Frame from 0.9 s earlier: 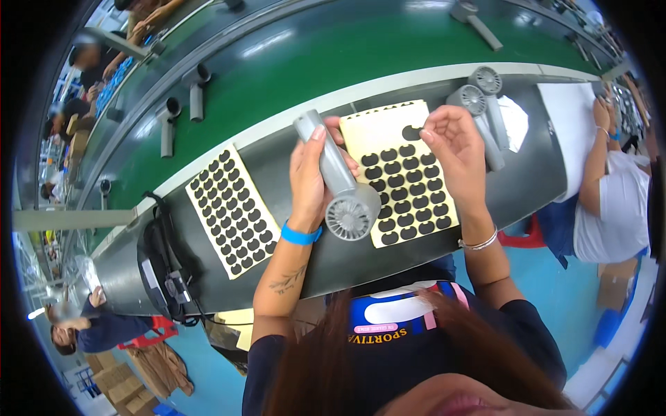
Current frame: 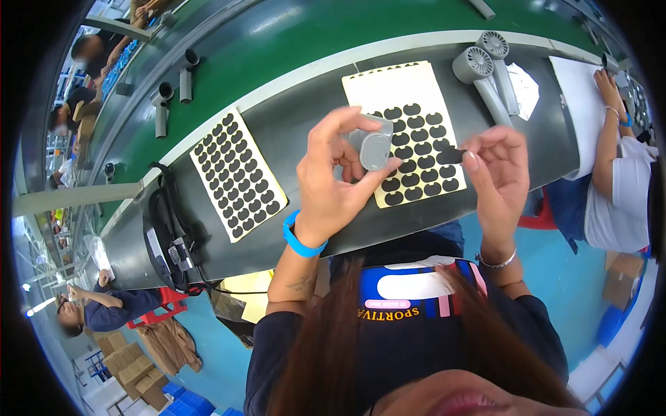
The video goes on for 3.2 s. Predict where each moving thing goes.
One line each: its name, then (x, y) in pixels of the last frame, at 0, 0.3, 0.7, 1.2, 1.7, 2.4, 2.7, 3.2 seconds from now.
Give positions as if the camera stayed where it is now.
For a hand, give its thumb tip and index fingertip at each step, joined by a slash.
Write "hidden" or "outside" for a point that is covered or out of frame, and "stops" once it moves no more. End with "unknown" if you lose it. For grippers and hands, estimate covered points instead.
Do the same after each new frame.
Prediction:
grey handheld fan: (368, 148) (350, 149) (377, 133) stops
black oval sticker pad: (450, 156) (436, 150) (432, 162) (413, 165) stops
left hand: (390, 164)/(361, 112) (376, 165)/(347, 119) (397, 171)/(396, 134) (407, 183)/(405, 136) (407, 177)/(407, 135) (403, 175)/(405, 138) stops
right hand: (465, 158)/(482, 131) (450, 153)/(461, 133) (447, 164)/(465, 133) (432, 162)/(448, 128) (433, 161)/(449, 128) (429, 162)/(447, 130) (432, 162)/(449, 127) (434, 156)/(454, 104)

